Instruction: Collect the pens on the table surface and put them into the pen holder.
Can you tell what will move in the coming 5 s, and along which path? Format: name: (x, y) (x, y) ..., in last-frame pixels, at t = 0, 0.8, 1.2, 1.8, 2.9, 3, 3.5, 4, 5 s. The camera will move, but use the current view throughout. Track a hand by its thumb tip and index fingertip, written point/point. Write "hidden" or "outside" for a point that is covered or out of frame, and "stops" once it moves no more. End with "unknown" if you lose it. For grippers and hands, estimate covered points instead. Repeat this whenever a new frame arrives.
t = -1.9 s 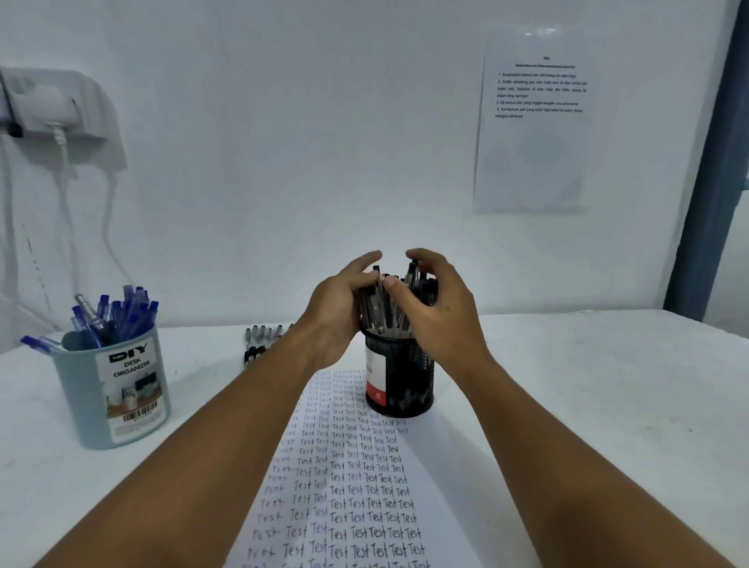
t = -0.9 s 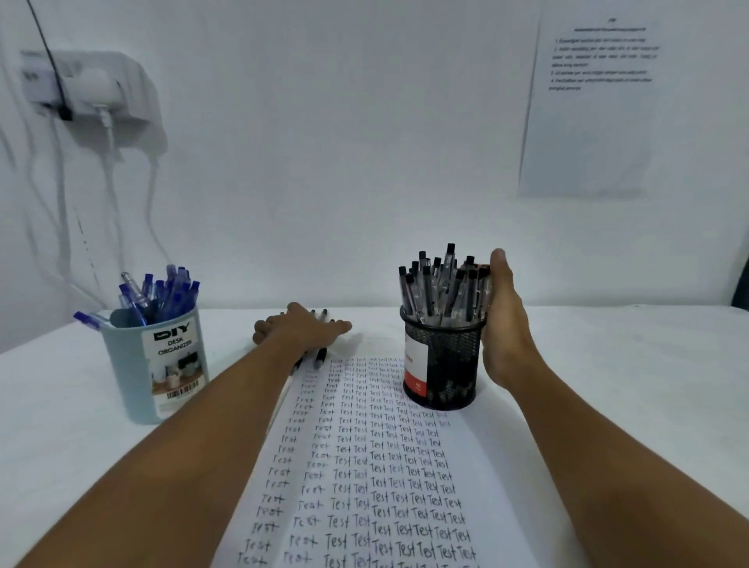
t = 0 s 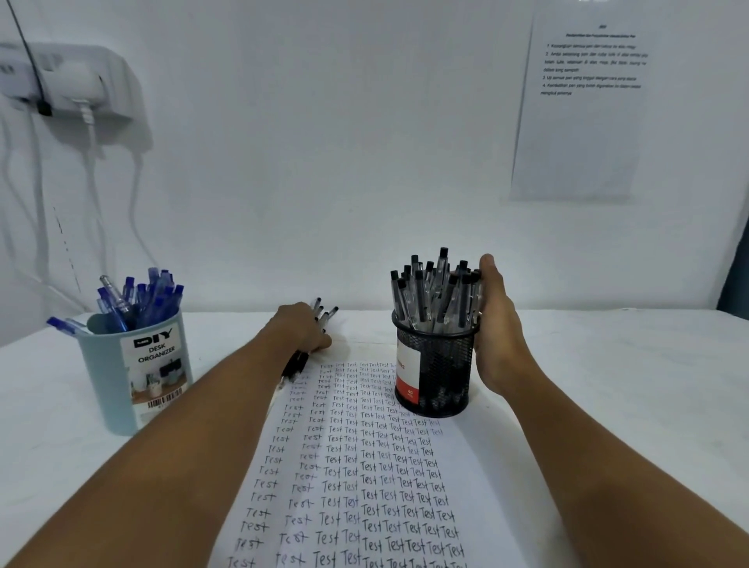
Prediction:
bunch of black pens: (304, 342) (332, 277) (386, 183) (406, 196) (433, 241) (438, 245) (443, 262) (438, 259) (420, 265)
left hand: (325, 337)/(305, 333) (342, 287)/(324, 266) (393, 194)/(379, 188) (412, 207)/(390, 192) (441, 188)/(424, 193) (431, 177)/(426, 198) (438, 203)/(410, 159) (421, 243)/(426, 190) (358, 151)/(398, 166)
right hand: (480, 256)/(433, 276) (485, 259)/(437, 277) (486, 258)/(435, 278) (486, 255)/(430, 277) (488, 260)/(431, 277) (488, 260)/(431, 277) (485, 259)/(434, 275) (510, 202)/(489, 196) (420, 228)/(413, 213)

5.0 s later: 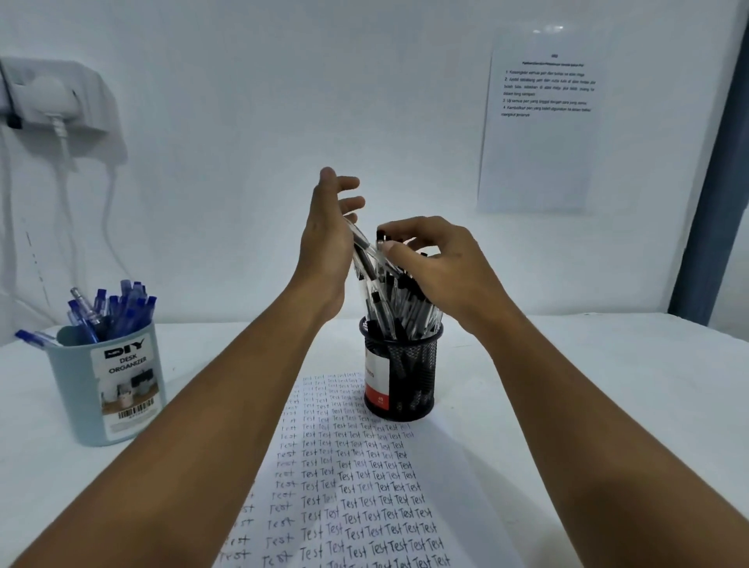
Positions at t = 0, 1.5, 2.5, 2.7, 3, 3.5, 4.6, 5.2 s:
bunch of black pens: (378, 275) (392, 284) (385, 281) (383, 280) (390, 283) (383, 293) hidden hidden
left hand: (324, 170)/(363, 183) (376, 256)/(381, 253) (388, 408)/(398, 337) (397, 407)/(400, 336) (405, 407)/(407, 336) (404, 405)/(409, 337) (398, 402)/(408, 343) (397, 402)/(405, 344)
right hand: (383, 240)/(377, 227) (408, 252)/(391, 213) (363, 308)/(403, 204) (376, 299)/(404, 211) (409, 280)/(411, 231) (396, 250)/(404, 209) (374, 261)/(361, 257) (379, 265)/(373, 263)

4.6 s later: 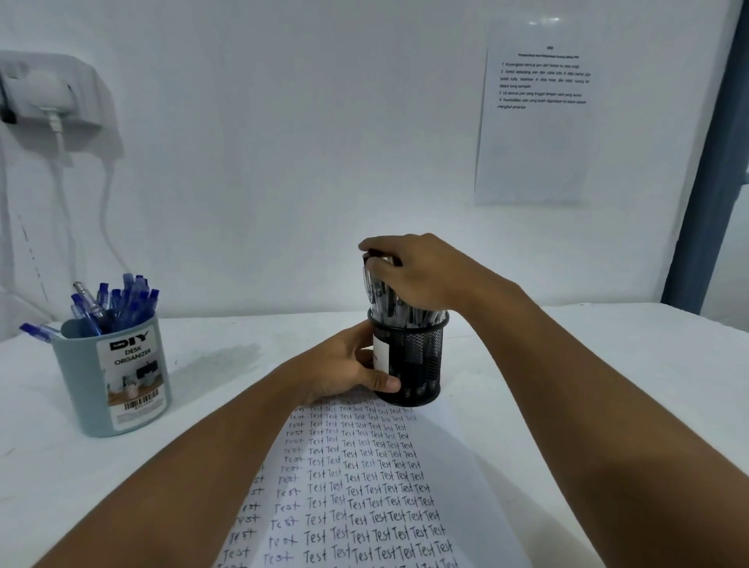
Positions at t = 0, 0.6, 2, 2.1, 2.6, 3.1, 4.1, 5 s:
black mesh pen holder: (407, 361) (408, 361) (407, 360) (407, 359) (406, 357) (409, 356) (416, 337) (417, 342)
light blue cup of blue pens: (114, 376) (114, 376) (114, 376) (114, 376) (114, 376) (114, 376) (263, 328) (279, 335)
left hand: (398, 390)/(408, 333) (397, 391)/(405, 334) (397, 385)/(406, 336) (396, 384)/(407, 337) (332, 354)/(335, 345) (222, 306)/(211, 264) (292, 324)/(199, 257) (299, 340)/(221, 281)
right hand: (373, 252)/(361, 249) (379, 256)/(373, 255) (395, 259)/(378, 264) (398, 257)/(381, 273) (412, 280)/(428, 236) (386, 394)/(413, 315) (393, 363)/(430, 304) (397, 358)/(444, 296)

